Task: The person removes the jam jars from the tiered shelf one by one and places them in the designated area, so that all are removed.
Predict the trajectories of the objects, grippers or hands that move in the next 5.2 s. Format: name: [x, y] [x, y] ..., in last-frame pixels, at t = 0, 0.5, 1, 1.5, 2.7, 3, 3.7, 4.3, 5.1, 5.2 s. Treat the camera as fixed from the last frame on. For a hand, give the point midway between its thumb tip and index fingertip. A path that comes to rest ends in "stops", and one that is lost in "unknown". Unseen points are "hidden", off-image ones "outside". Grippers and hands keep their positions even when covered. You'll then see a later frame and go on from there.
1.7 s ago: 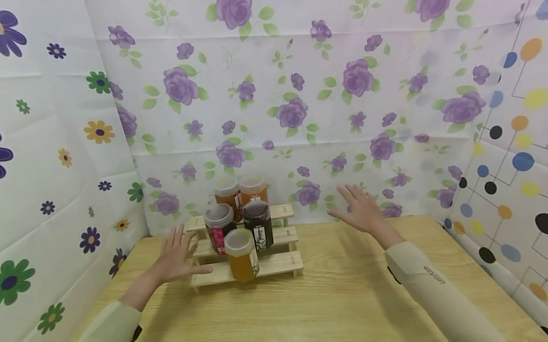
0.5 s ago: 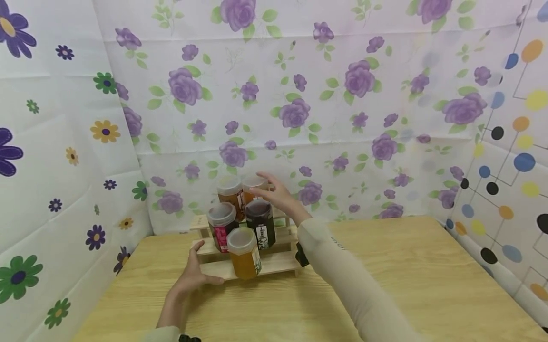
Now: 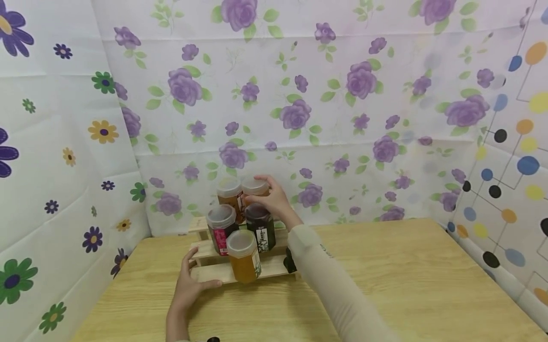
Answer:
orange jam jar: [256, 192] [256, 192] [260, 191] [293, 196] [344, 222] [344, 221] [342, 222] stops
right hand: [249, 186] [249, 187] [254, 184] [289, 180] [339, 207] [339, 209] [339, 209] [308, 187] [226, 178] [225, 182]

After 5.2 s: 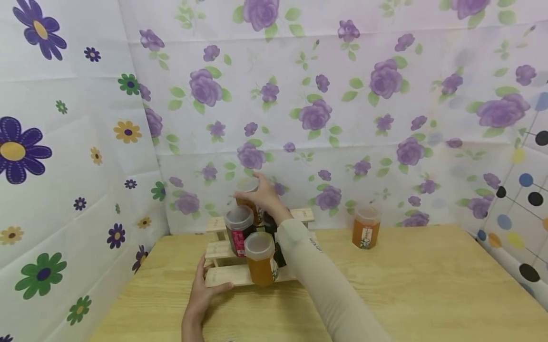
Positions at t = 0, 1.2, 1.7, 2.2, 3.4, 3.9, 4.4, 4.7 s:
amber jam jar: [247, 198] [254, 190] [315, 177] [384, 182] [396, 227] stops
right hand: [242, 182] [252, 178] [310, 161] [378, 161] [391, 210] [391, 210] [391, 211] [391, 205]

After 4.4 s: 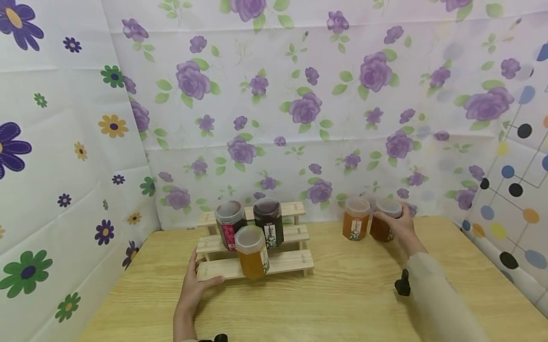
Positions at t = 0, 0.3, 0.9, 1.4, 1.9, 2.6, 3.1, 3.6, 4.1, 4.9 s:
dark jam jar with white label: [268, 223] [268, 223] [268, 223] [268, 223] [269, 223] [278, 224] [293, 225] [324, 224] [354, 236] [361, 236]
right hand: [380, 204] [381, 199] [323, 201] [273, 212] [269, 212] [278, 214] [291, 216] [324, 215] [352, 224] [360, 226]

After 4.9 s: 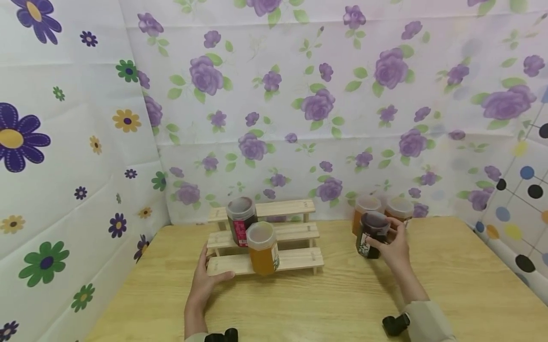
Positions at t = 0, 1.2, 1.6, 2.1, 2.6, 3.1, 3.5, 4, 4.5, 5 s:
dark jam jar with pink label: [242, 221] [242, 221] [242, 221] [242, 221] [244, 218] [272, 181] [332, 204] [379, 205] [413, 212] [428, 229]
right hand: [372, 226] [298, 203] [243, 201] [236, 203] [238, 201] [270, 169] [328, 183] [375, 184] [412, 189] [425, 206]

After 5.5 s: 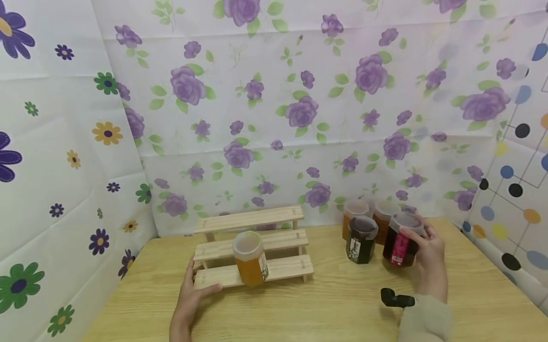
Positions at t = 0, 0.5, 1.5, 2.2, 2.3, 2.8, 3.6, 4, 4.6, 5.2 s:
dark jam jar with pink label: [402, 239] [395, 243] stops
right hand: [400, 216] [393, 223] [398, 203] [324, 204] [306, 210] [257, 235] [243, 240] stops

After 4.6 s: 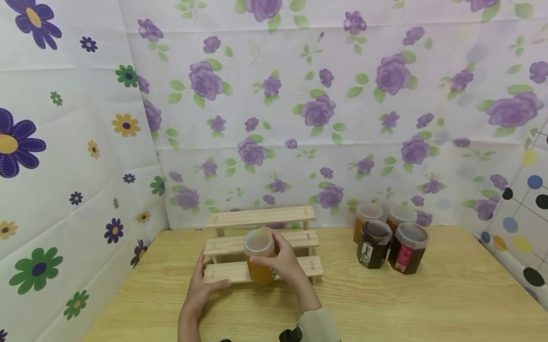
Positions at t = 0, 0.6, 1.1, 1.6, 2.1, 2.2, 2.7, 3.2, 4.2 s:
golden yellow jam jar: [261, 256] [264, 257] [275, 248] [307, 237] [334, 234] [340, 234] [373, 240] [399, 253] [400, 265]
right hand: [254, 239] [256, 239] [269, 230] [303, 218] [330, 215] [335, 215] [369, 222] [394, 233] [394, 246]

